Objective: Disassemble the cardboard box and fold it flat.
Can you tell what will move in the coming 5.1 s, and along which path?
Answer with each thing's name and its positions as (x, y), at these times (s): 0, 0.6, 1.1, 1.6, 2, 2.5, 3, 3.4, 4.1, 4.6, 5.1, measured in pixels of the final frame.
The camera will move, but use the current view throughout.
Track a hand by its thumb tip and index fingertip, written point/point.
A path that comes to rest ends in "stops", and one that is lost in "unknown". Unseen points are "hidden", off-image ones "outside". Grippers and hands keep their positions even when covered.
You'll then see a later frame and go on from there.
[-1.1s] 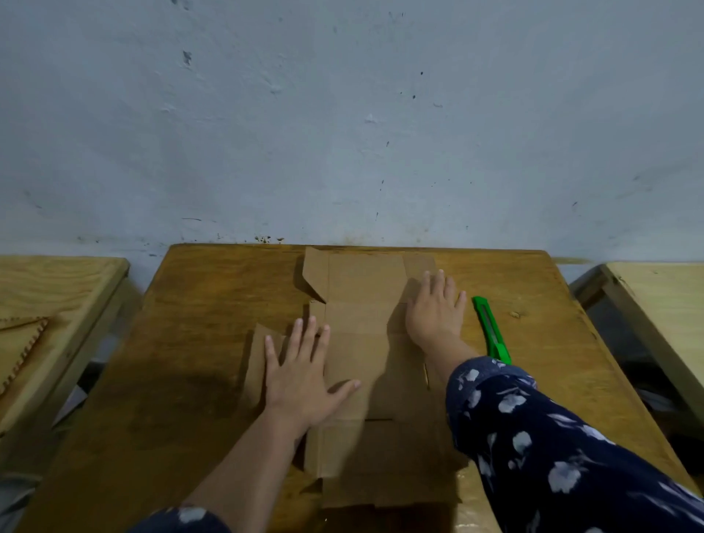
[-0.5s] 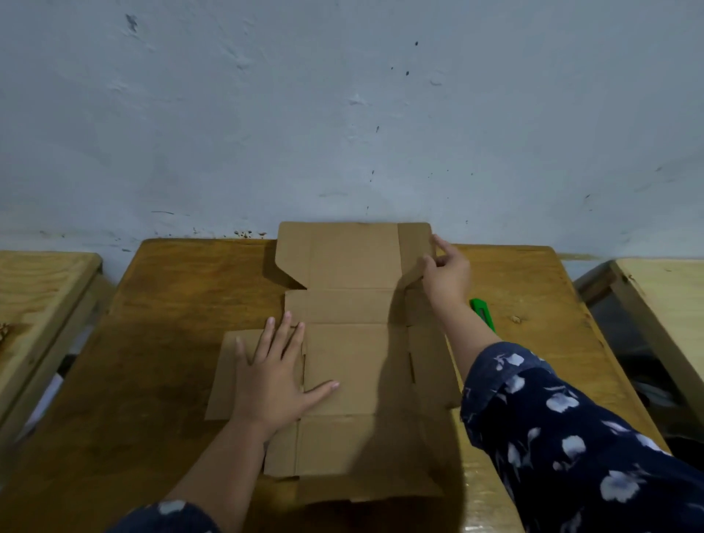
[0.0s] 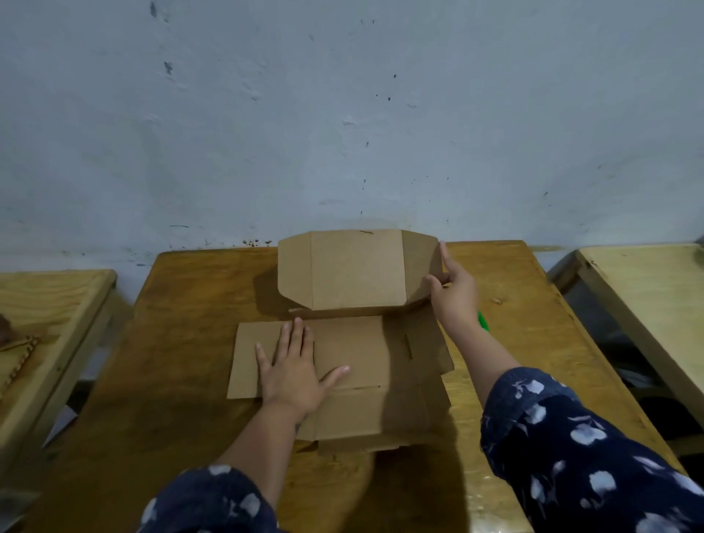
brown cardboard box: (352, 343) (355, 353) (354, 375) (353, 379) (356, 376) (356, 370) (352, 375) (341, 376) (333, 334) stops
left hand: (348, 361)/(306, 323) (325, 280)/(327, 248) (328, 297)/(341, 305) (343, 377)/(340, 346) (327, 380)/(341, 354) (339, 391)/(334, 348) (337, 393)/(336, 350) (336, 392)/(336, 350) (327, 341)/(330, 311) (267, 342)/(241, 309) (265, 340)/(242, 306)
right hand: (431, 275)/(446, 239) (437, 319)/(445, 300) (428, 315)/(422, 311) (430, 439)/(419, 411) (417, 416)/(427, 373) (433, 366)/(458, 331) (413, 343)/(426, 315) (359, 375)/(374, 337) (353, 331)/(365, 302) (353, 329)/(364, 300) (358, 328)/(370, 299)

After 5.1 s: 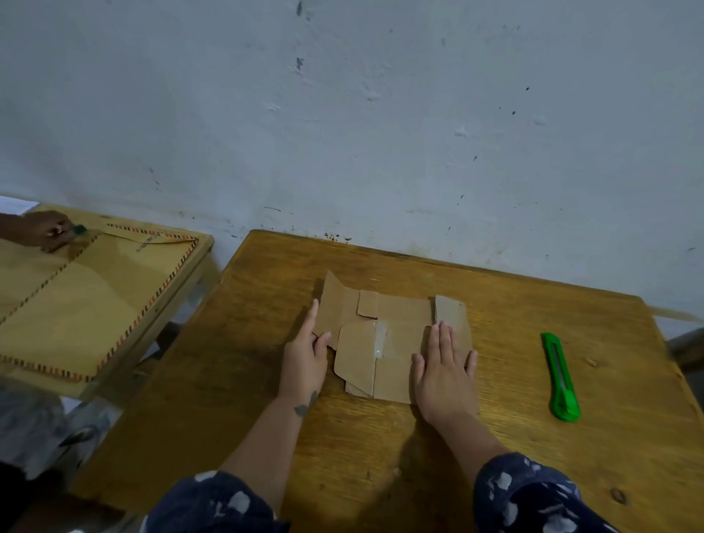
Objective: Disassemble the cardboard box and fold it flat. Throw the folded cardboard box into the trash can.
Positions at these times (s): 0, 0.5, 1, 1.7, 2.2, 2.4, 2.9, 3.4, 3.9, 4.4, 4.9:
brown cardboard box: (394, 347) (402, 348) (433, 352) (430, 354) (430, 352) (431, 352) (432, 352) (421, 351) (531, 411) outside outside
left hand: (326, 335)/(312, 298) (345, 328)/(358, 330) (411, 352)/(411, 323) (426, 365)/(429, 342) (422, 338)/(412, 308) (431, 345)/(426, 316) (423, 344)/(422, 312) (409, 342)/(391, 309) (521, 404)/(512, 347) outside outside
right hand: (421, 350)/(439, 322) (446, 359)/(457, 318) (466, 350)/(473, 316) (433, 365)/(448, 326) (436, 359)/(446, 327) (435, 361)/(447, 327) (461, 346)/(464, 313) (456, 341)/(460, 319) (594, 428)/(617, 390) outside outside

